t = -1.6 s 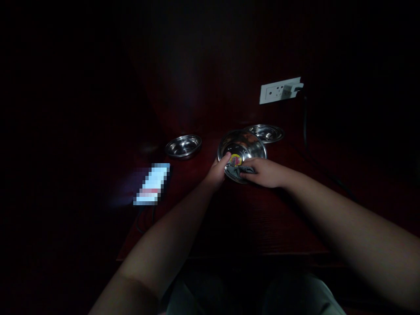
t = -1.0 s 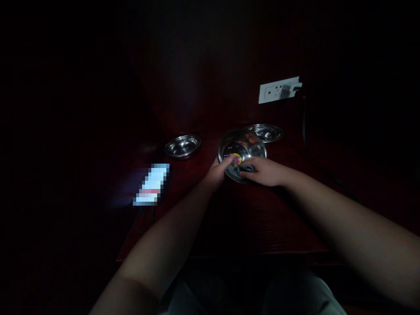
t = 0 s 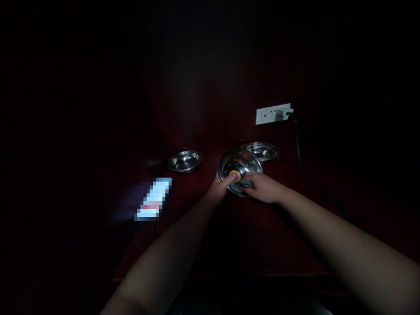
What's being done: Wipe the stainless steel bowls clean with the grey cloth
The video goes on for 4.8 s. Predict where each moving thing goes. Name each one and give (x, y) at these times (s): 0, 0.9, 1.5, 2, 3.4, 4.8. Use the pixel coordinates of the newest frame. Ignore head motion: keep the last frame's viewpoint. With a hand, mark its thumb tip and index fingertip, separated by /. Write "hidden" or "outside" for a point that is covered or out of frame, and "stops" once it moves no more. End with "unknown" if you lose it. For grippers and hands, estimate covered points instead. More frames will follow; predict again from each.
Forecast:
left hand: (236, 174)/(230, 166) (233, 174)/(227, 166) (231, 172)/(226, 165) (230, 173)/(225, 166) stops

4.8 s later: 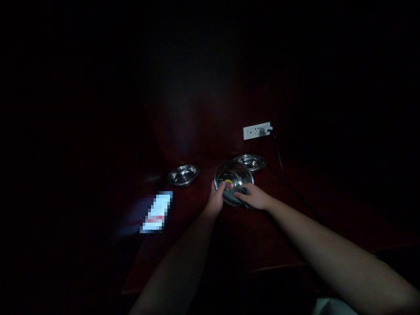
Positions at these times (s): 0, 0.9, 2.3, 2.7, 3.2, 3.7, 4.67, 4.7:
left hand: (223, 181)/(222, 176) (224, 179)/(221, 175) (228, 184)/(222, 176) (233, 187)/(223, 175) (229, 184)/(224, 177) (229, 184)/(225, 177) stops
right hand: (234, 193)/(232, 194) (238, 194)/(241, 196) (240, 190)/(239, 191) (236, 191)/(234, 195) (236, 196)/(233, 196) (239, 192)/(237, 195) (240, 190)/(240, 193) (241, 189)/(240, 192)

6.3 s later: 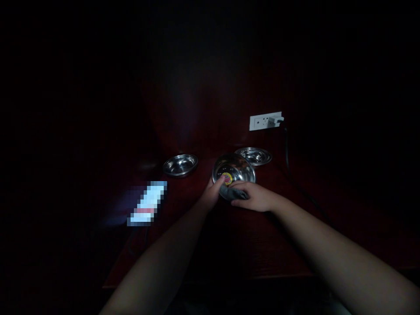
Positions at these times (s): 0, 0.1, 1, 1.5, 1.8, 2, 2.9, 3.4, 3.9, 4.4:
grey cloth: (234, 192) (234, 193) (241, 202) (239, 204) (240, 205) stops
right hand: (233, 204)/(229, 200) (233, 205)/(228, 199) (236, 193)/(225, 196) (233, 202)/(225, 196) (234, 203)/(226, 196) (234, 203)/(227, 197) (233, 198)/(230, 198) (237, 205)/(229, 197) (239, 207)/(228, 196) (237, 202)/(228, 196)

